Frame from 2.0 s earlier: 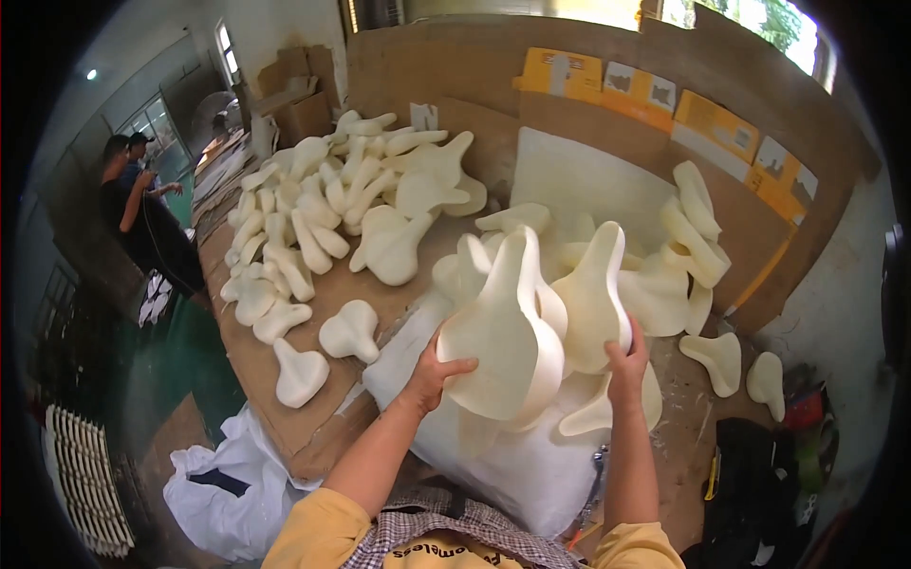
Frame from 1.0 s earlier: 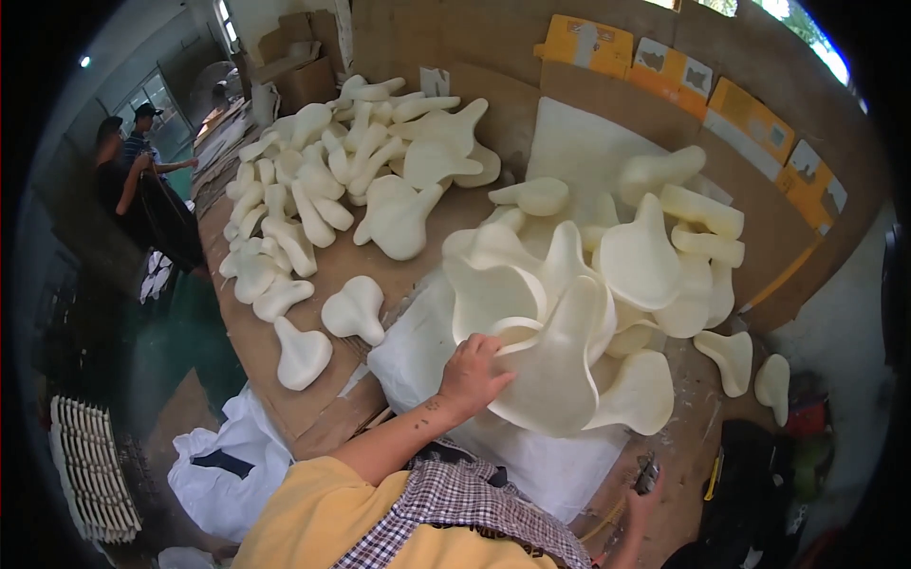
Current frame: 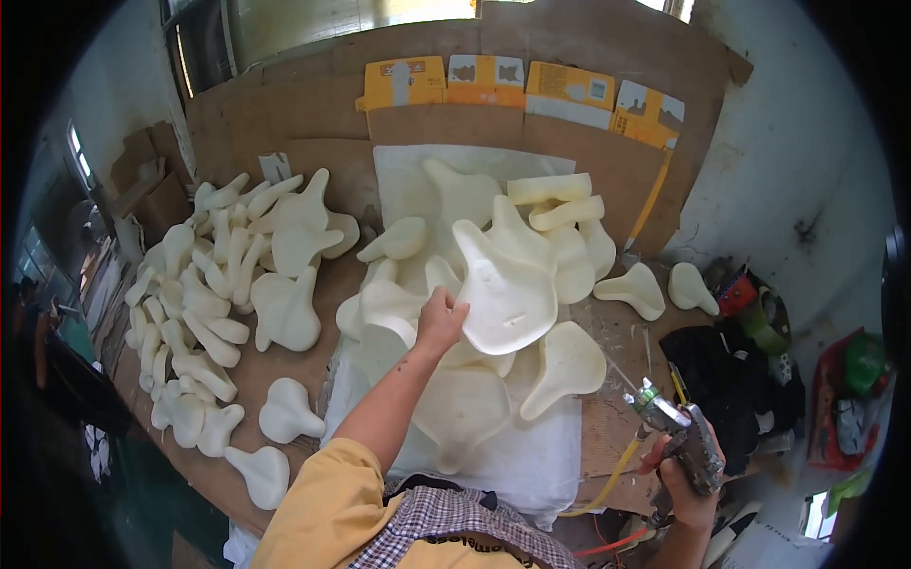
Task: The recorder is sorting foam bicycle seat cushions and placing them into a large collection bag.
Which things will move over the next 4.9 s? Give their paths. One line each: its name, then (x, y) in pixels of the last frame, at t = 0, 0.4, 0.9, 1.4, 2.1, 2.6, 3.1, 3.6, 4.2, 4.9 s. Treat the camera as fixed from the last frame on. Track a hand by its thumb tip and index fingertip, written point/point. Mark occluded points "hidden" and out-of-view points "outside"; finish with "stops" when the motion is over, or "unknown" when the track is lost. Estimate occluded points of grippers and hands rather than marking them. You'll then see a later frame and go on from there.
metal spray gun: (683, 434) (652, 446) (643, 430) (592, 452) (524, 431) (488, 438) (488, 445) (471, 431) (427, 393) (384, 386)
foam seat cushion: (503, 294) (459, 264) (232, 194) hidden hidden hidden hidden hidden hidden hidden
foam seat cushion: (460, 410) (460, 410) (460, 410) (362, 321) (245, 280) hidden hidden hidden hidden hidden
foam seat cushion: (382, 351) (382, 351) (382, 351) (382, 351) (382, 351) (283, 301) (297, 315) (202, 264) (169, 233) (169, 233)
foam seat cushion: hidden hidden (387, 308) (387, 308) (387, 308) (387, 308) (387, 308) (387, 308) (346, 264) (330, 309)
left hand: (465, 304)/(449, 308) (418, 283)/(403, 286) (369, 349)/(362, 346) (330, 341)/(302, 321) (272, 322)/(264, 314) (351, 333)/(358, 319) (295, 315)/(290, 303) (249, 313)/(260, 323) (356, 304)/(350, 294) (337, 352)/(331, 337)
right hand: (659, 465)/(676, 412) (644, 473)/(650, 423) (639, 455)/(638, 417) (590, 479)/(583, 431) (514, 467)/(527, 407) (476, 472)/(487, 416) (483, 475)/(475, 429) (463, 463)/(469, 410) (414, 419)/(430, 374) (374, 414)/(381, 366)

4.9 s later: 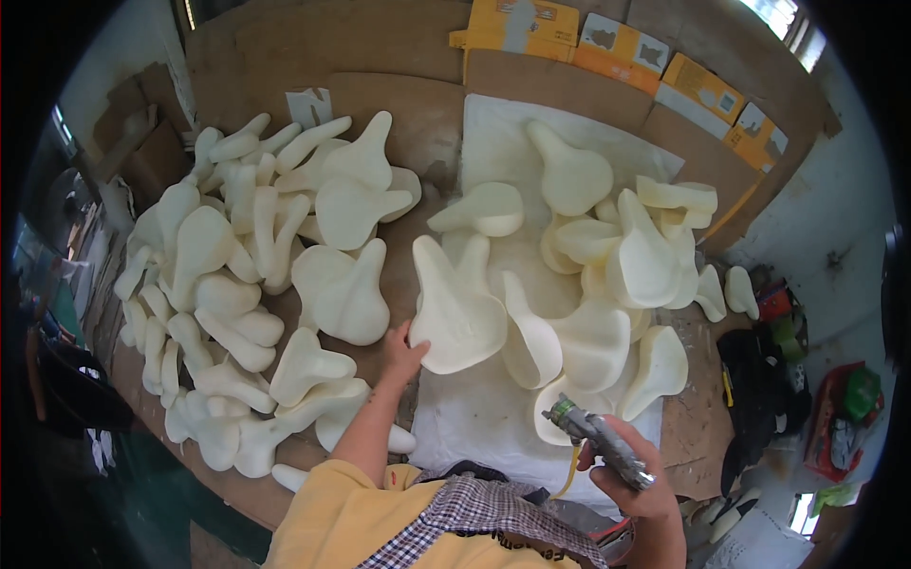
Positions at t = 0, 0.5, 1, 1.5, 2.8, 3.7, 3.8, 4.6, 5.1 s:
metal spray gun: (601, 442) (619, 408) (629, 353) (625, 357) (581, 390) (609, 414) (606, 424) (616, 387) (621, 392)
foam seat cushion: (455, 316) (411, 275) (236, 168) (236, 168) hidden hidden hidden hidden hidden
foam seat cushion: (481, 209) (481, 209) (483, 215) (439, 227) (267, 224) stops
foam seat cushion: (531, 339) (531, 339) (531, 339) (531, 339) (531, 339) (431, 271) (421, 269) (297, 177) (336, 242)
foam seat cushion: (475, 273) (475, 273) (475, 273) (475, 273) (462, 281) (484, 266) (484, 266) (458, 275) (502, 319)
left hand: (426, 347)/(413, 326) (381, 309)/(370, 294) (487, 226)/(481, 234) (398, 260)/(393, 238) (437, 291)/(433, 298) (418, 310)/(408, 270) (380, 297)/(383, 258) (424, 267)/(416, 273) (477, 318)/(469, 286)
right hand: (589, 473)/(596, 421) (606, 443)/(610, 391) (623, 382)/(628, 331) (619, 392)/(619, 336) (570, 423)/(579, 369) (597, 444)/(607, 396) (599, 451)/(602, 402) (612, 410)/(617, 370) (612, 415)/(622, 375)

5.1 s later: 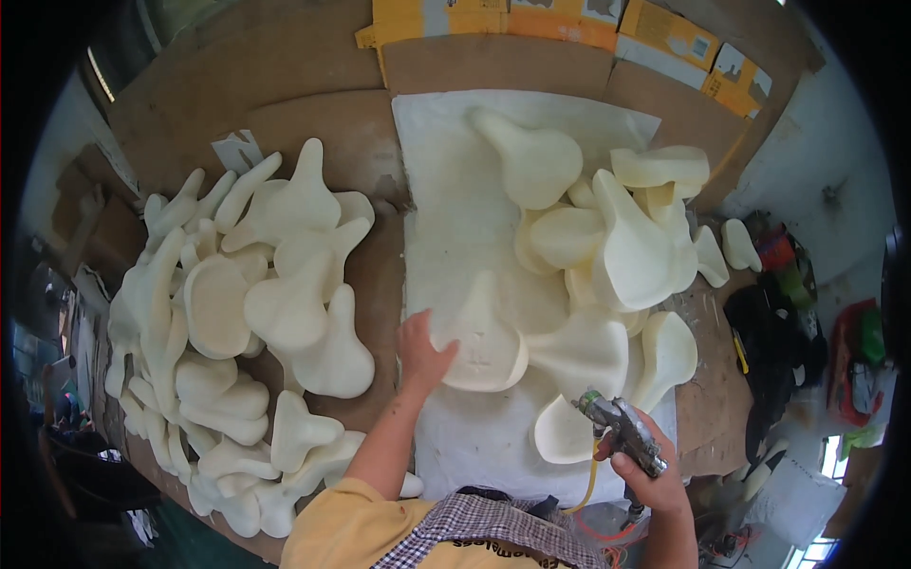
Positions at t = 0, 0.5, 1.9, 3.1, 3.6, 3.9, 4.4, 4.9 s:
metal spray gun: (622, 431) (634, 478) (625, 496) (655, 406) (629, 419) (650, 466) (693, 461) (731, 482)
foam seat cushion: (481, 346) (476, 336) (249, 216) stops
foam seat cushion: (581, 351) (581, 351) (456, 376) (214, 170) stops
foam seat cushion: (535, 162) (535, 162) (535, 162) (530, 158) (466, 273) (454, 278) (465, 334) (225, 331)
left hand: (455, 348)/(438, 316) (432, 349)/(423, 333) (437, 408)/(420, 370) (495, 137)/(480, 150) (431, 323)/(427, 325) (456, 298)/(442, 295) (437, 365)/(424, 339) (530, 422)/(515, 403)
right hand: (614, 460)/(621, 409) (625, 504)/(636, 455) (619, 524)/(624, 477) (647, 428)/(649, 393) (628, 454)/(625, 404) (643, 500)/(648, 447) (682, 493)/(687, 446) (731, 505)/(727, 467)

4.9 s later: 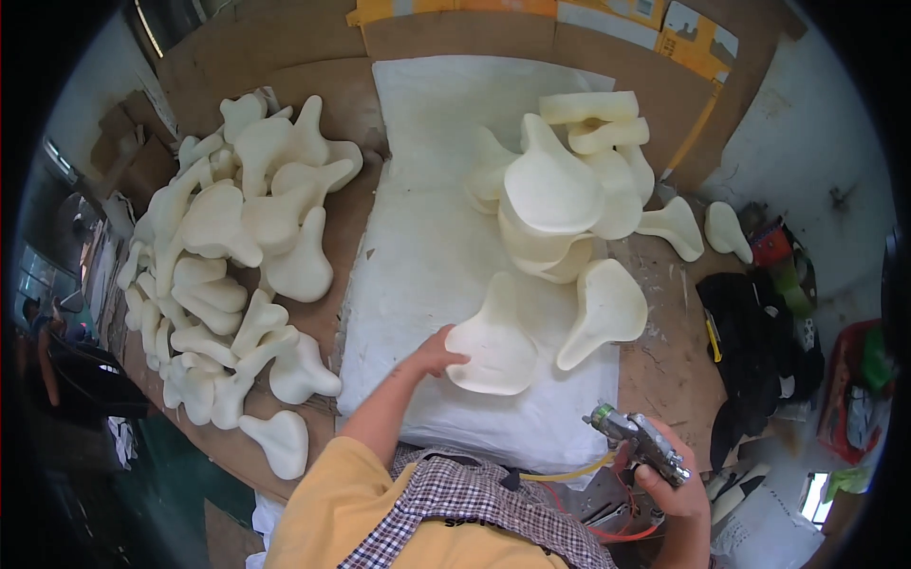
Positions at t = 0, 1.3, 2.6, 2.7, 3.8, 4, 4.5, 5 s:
metal spray gun: (641, 442) (711, 470) (657, 449) (663, 441) (713, 398) (700, 373) (651, 337) (616, 346)
foam seat cushion: (551, 184) (551, 184) (551, 184) (551, 184) (476, 239) (297, 234) (272, 270) (272, 270)
foam seat cushion: (491, 346) (213, 288) (213, 288) (213, 288) hidden hidden hidden hidden
foam seat cushion: (605, 309) (612, 312) (474, 327) (470, 325) (206, 295) stops
foam seat cushion: hidden hidden hidden hidden (529, 170) (529, 170) (515, 152) (395, 184)
left hand: (457, 349)/(451, 333) (575, 310)/(570, 296) (438, 332)/(422, 312) (436, 332)/(420, 312) (447, 278)/(424, 249) (309, 274)/(315, 271) (495, 169)/(496, 186) (366, 224)/(363, 195)
right hand: (637, 473)/(638, 421) (703, 493)/(706, 454) (642, 481)/(648, 434) (648, 472)/(655, 423) (696, 431)/(701, 381) (697, 410)/(694, 352) (643, 363)/(646, 318) (607, 382)/(607, 330)

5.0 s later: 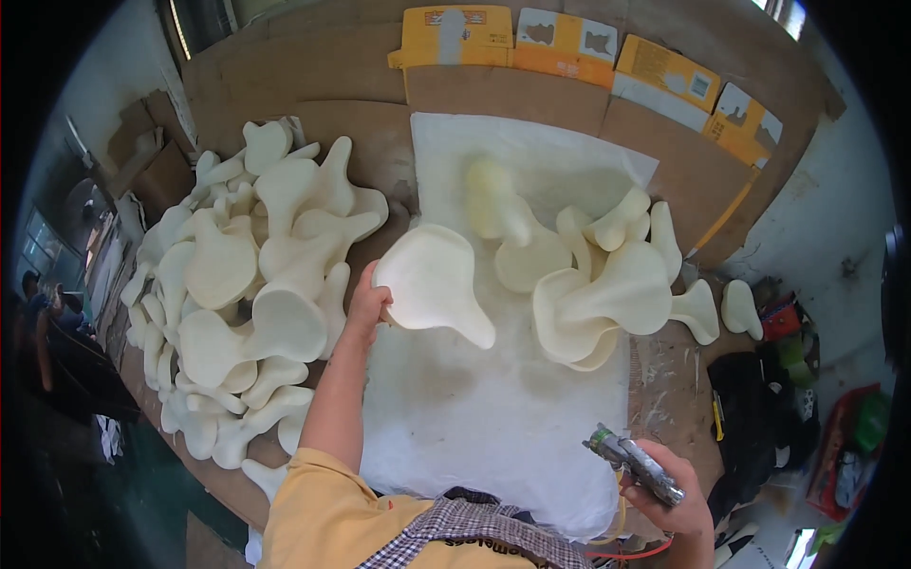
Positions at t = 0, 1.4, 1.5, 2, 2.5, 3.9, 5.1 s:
metal spray gun: (636, 464) (588, 352) (597, 354) (631, 360) (648, 385) (664, 457) (642, 437)
foam seat cushion: (431, 280) (224, 256) (224, 256) (224, 256) (224, 256) hidden hidden
foam seat cushion: (495, 201) (439, 249) (434, 247) hidden hidden hidden hidden
foam seat cushion: (534, 260) (534, 260) (534, 260) (530, 254) (467, 249) (241, 264) (241, 264)
foam seat cushion: (625, 290) (625, 290) (625, 290) (625, 290) (625, 290) (490, 269) (301, 187)
left hand: (388, 298)/(384, 262) (414, 241)/(408, 229) (407, 242)/(400, 228) (508, 268)/(499, 256) (433, 268)/(427, 249) (468, 246)/(459, 212) (510, 301)/(526, 277)
right hand: (624, 494)/(630, 449) (581, 378)/(582, 341) (588, 380)/(592, 345) (626, 379)/(627, 349) (632, 413)/(644, 365) (653, 483)/(665, 440) (628, 465)/(642, 420)

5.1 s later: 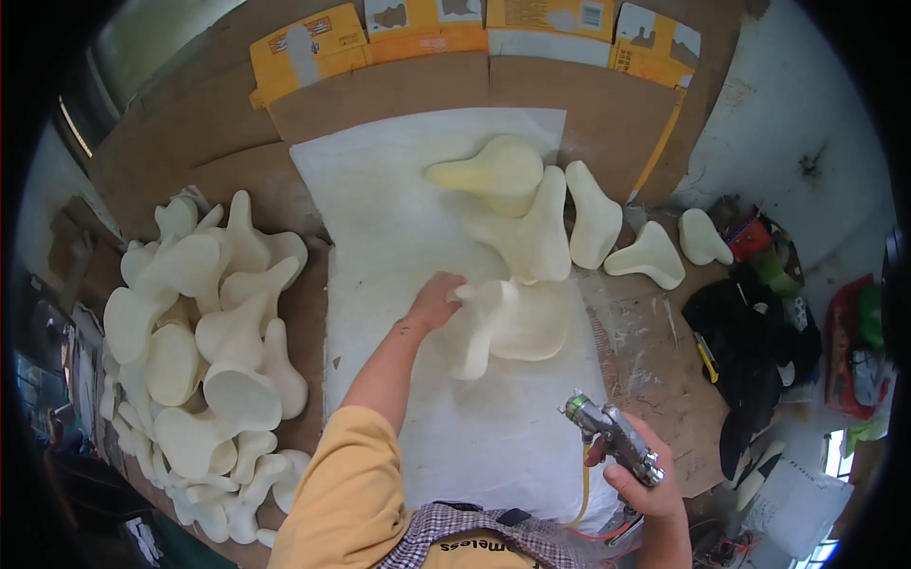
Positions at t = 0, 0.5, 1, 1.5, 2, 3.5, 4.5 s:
metal spray gun: (615, 438) (630, 452) (638, 481) (664, 432) (639, 433) (633, 409) (619, 452)
foam seat cushion: (481, 323) (469, 329) (457, 334) (154, 334) stops
foam seat cushion: (497, 230) (497, 230) (497, 230) (497, 230) (497, 230) (462, 274) (421, 315)
left hand: (453, 308)/(463, 278) (428, 320)/(416, 300) (425, 346)/(422, 334) (470, 305)/(457, 297) (476, 319)/(465, 310) (460, 309)/(452, 301) (414, 353)/(394, 337)
right hand: (603, 473)/(611, 417) (613, 490)/(627, 428) (625, 512)/(633, 465) (654, 462)/(662, 417) (630, 465)/(635, 416) (625, 436)/(628, 391) (610, 486)/(613, 435)

